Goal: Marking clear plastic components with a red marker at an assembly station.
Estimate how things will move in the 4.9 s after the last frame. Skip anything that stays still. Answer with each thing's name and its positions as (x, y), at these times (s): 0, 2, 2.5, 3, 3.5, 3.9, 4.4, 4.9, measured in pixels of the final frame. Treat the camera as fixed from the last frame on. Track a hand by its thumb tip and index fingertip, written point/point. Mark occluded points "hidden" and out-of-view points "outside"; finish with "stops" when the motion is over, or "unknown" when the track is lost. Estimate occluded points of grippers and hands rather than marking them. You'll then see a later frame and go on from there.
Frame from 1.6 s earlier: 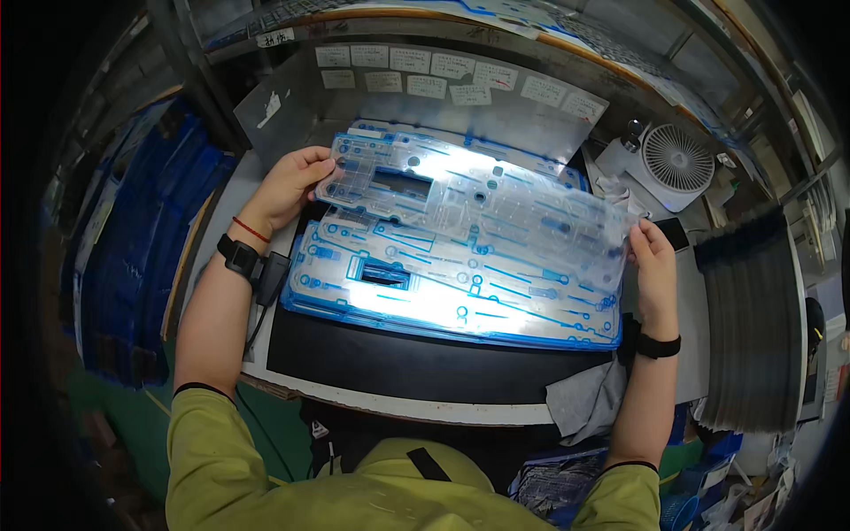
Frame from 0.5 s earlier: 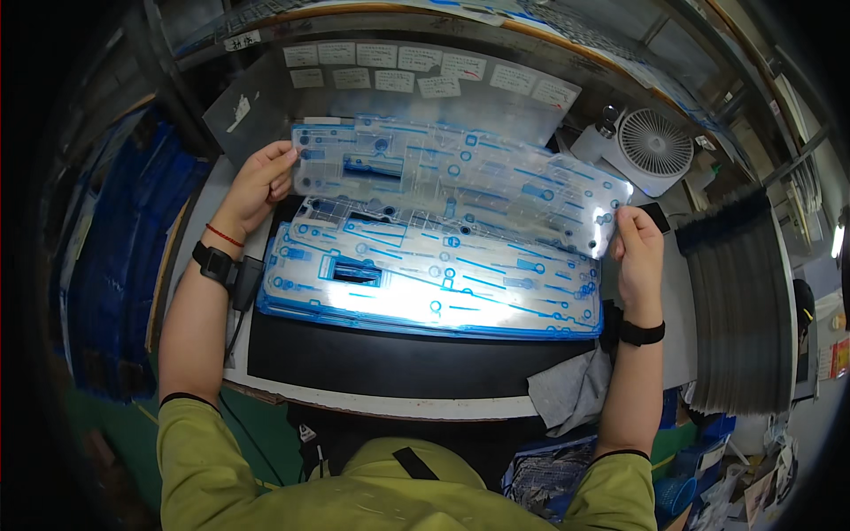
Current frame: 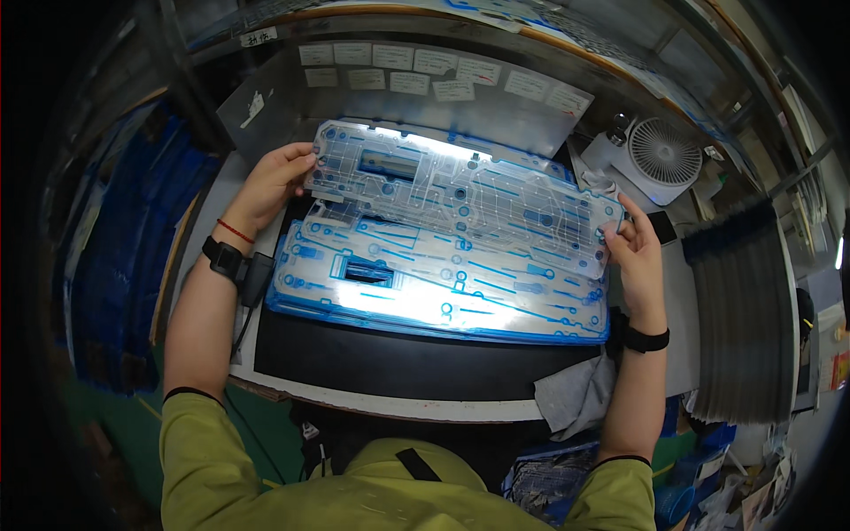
clear plastic keyboard membrane sheet: (465, 195) (452, 157) hidden hidden hidden hidden hidden hidden
clear plastic keyboard membrane sheet: (449, 273) (453, 231) (459, 201) (465, 192) (464, 192) (465, 187) (466, 187) (459, 200)
left hand: (313, 155)/(325, 150) (315, 163)/(333, 175) (317, 160)/(329, 160) (314, 156)/(326, 158) stops
right hand: (608, 230)/(617, 199) (592, 246)/(590, 242) (615, 224)/(607, 222) (622, 221)/(612, 224) (619, 220)/(611, 222) (625, 220)/(617, 223) (628, 218)/(617, 224) (616, 225)/(619, 202)

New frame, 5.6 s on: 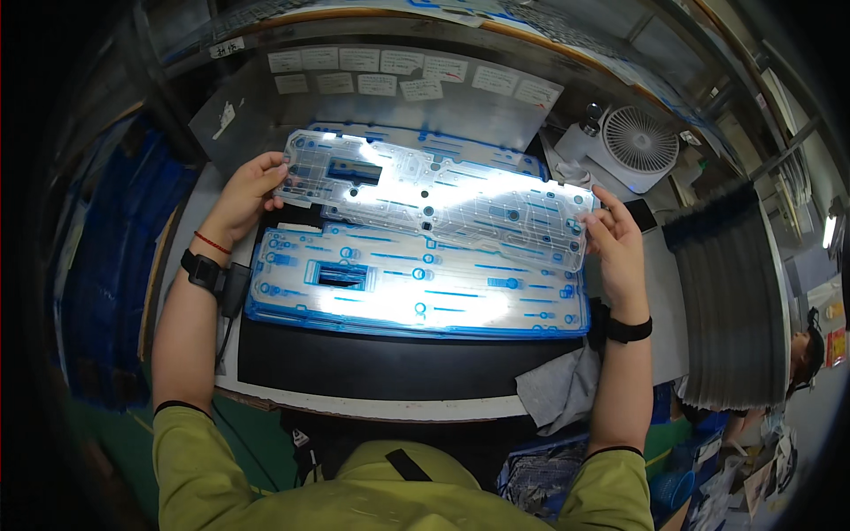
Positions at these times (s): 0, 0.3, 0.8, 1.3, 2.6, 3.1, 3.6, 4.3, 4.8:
clear plastic keyboard membrane sheet: (436, 196) (427, 179) (422, 156) (422, 156) hidden hidden hidden hidden hidden
clear plastic keyboard membrane sheet: (420, 280) (420, 280) (418, 275) (426, 225) (435, 193) (434, 197) (435, 197) (428, 208) (427, 189)
left hand: (285, 164)/(293, 166) (276, 159)/(288, 156) (275, 156)/(290, 155) (288, 171)/(304, 181) (284, 161)/(296, 164) (281, 161)/(294, 164) (281, 158)/(293, 162) (277, 156)/(292, 150) (266, 143)/(297, 149)
right hand: (589, 217)/(592, 189) (586, 216)/(589, 193) (548, 271)/(547, 242) (566, 240)/(569, 217) (603, 209)/(591, 214) (603, 208)/(590, 214) (604, 208)/(591, 213) (591, 218)/(591, 195) (589, 224)/(595, 190)

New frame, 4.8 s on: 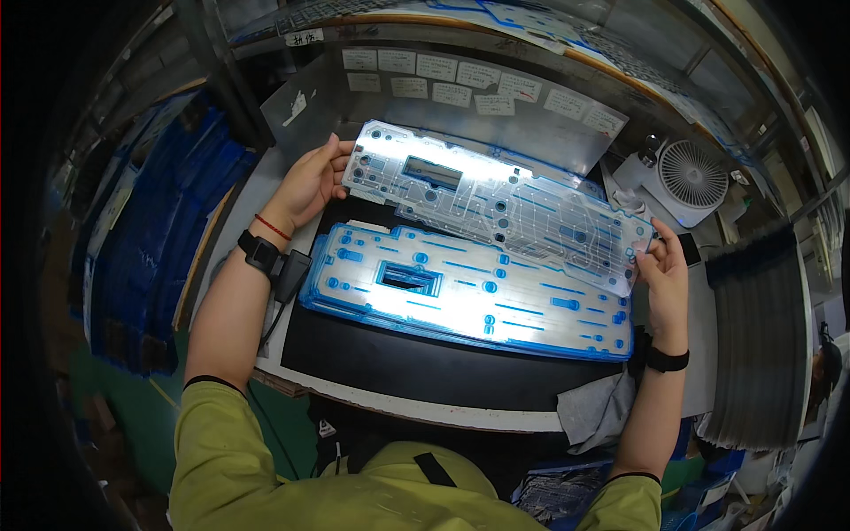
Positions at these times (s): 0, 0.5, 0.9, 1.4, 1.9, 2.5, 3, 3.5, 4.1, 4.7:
clear plastic keyboard membrane sheet: (497, 203) (499, 210) (501, 209) (492, 173) (492, 173) (492, 173) (492, 173) hidden hidden hidden
clear plastic keyboard membrane sheet: (475, 288) (475, 288) (475, 288) (475, 288) (485, 271) (486, 255) (491, 239) (499, 204) stops
left hand: (338, 138)/(367, 147) (354, 160)/(366, 159) (354, 161)/(363, 159) (339, 147)/(351, 145) (348, 152)/(367, 162) (358, 171)/(368, 170) (363, 180)/(371, 185) (357, 161)/(366, 166) (353, 157)/(364, 163) (352, 153)/(364, 158)
right hand: (642, 253)/(649, 221) (643, 251)/(649, 219) (642, 249)/(650, 219) (623, 262)/(622, 239) (620, 271)/(620, 263) (623, 262)/(622, 255) (627, 257)/(626, 250) (646, 244)/(639, 244) (651, 241)/(641, 246) (654, 240)/(644, 245)

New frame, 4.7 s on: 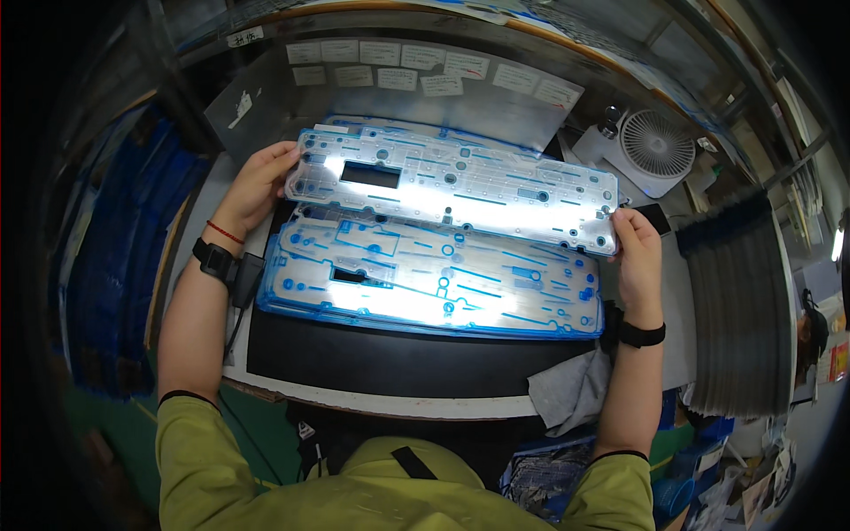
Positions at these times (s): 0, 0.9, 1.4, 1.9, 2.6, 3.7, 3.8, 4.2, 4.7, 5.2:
clear plastic keyboard membrane sheet: (450, 187) (451, 198) (450, 196) (450, 192) (441, 154) hidden hidden hidden hidden hidden
clear plastic keyboard membrane sheet: (438, 273) (438, 273) (438, 273) (438, 273) (436, 238) (444, 191) (446, 188) (446, 189) (450, 180) (450, 180)
right hand: (618, 212)/(607, 218) (605, 220)/(611, 191) (603, 223)/(608, 198) (602, 223)/(607, 198) (586, 238)/(585, 236) (607, 219)/(598, 215) (607, 218)/(599, 215) (608, 216)/(601, 218) stops

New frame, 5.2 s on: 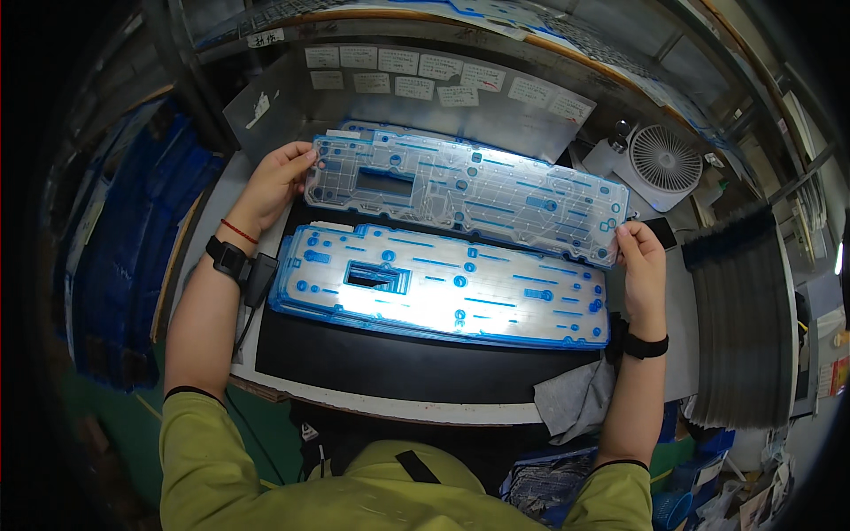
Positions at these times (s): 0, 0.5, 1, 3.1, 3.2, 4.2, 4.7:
clear plastic keyboard membrane sheet: (465, 190) (471, 182) (463, 202) (457, 162) stops
clear plastic keyboard membrane sheet: (449, 283) (449, 283) (449, 283) (449, 283) (449, 283) (455, 237) (457, 230)
left hand: (313, 150)/(323, 153) (310, 152)/(318, 152) (318, 164)/(327, 149) (306, 149)/(319, 145) (305, 147)/(317, 143) (323, 172)/(338, 161) (322, 164)/(340, 166)
right hand: (622, 228)/(614, 233) (631, 227)/(621, 233) (610, 236)/(618, 206) (600, 240)/(596, 224) (593, 246)/(589, 232) (594, 250)/(592, 243) (596, 247)/(594, 241)

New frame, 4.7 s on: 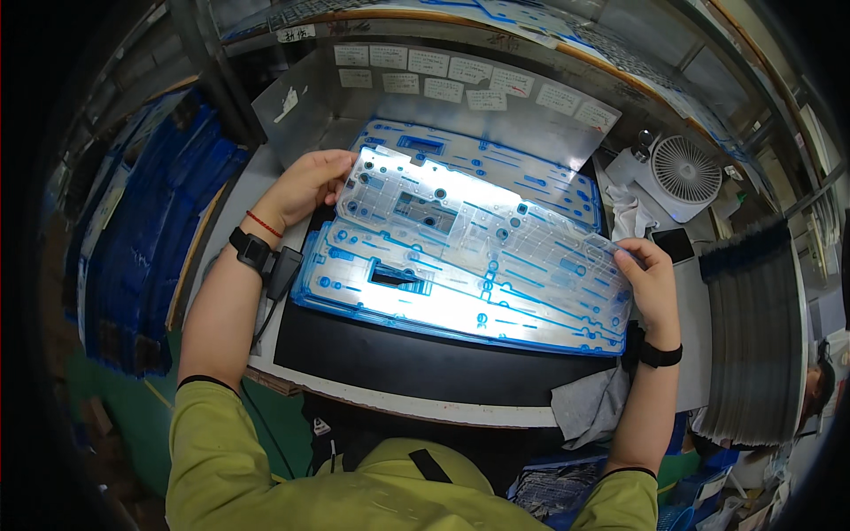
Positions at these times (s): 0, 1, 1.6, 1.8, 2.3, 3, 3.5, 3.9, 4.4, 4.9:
clear plastic keyboard membrane sheet: (486, 232) (495, 193) (493, 206) (494, 206) (492, 208) (494, 256) (493, 258) (485, 260) (471, 272) (454, 272)
red marker with white barrel: hidden hidden hidden hidden hidden hidden hidden hidden (676, 210) (450, 200)
red marker cap: hidden hidden hidden hidden hidden hidden hidden hidden (650, 229) (388, 210)
left hand: (350, 161)/(367, 165) (341, 150)/(354, 150) (336, 152)/(352, 144) (332, 144)/(355, 139) (332, 139)/(361, 151) (352, 174)/(371, 163) (357, 182)/(365, 180) (359, 197)/(372, 185) (370, 219)/(377, 206) (380, 221)/(383, 224)
right hand: (617, 255)/(615, 249) (648, 237)/(637, 239) (637, 244)/(644, 215) (635, 247)/(640, 219) (636, 247)/(640, 221) (643, 239)/(643, 232) (649, 244)/(653, 236) (648, 226)/(651, 218) (692, 180)/(690, 182) (472, 186)/(478, 182)

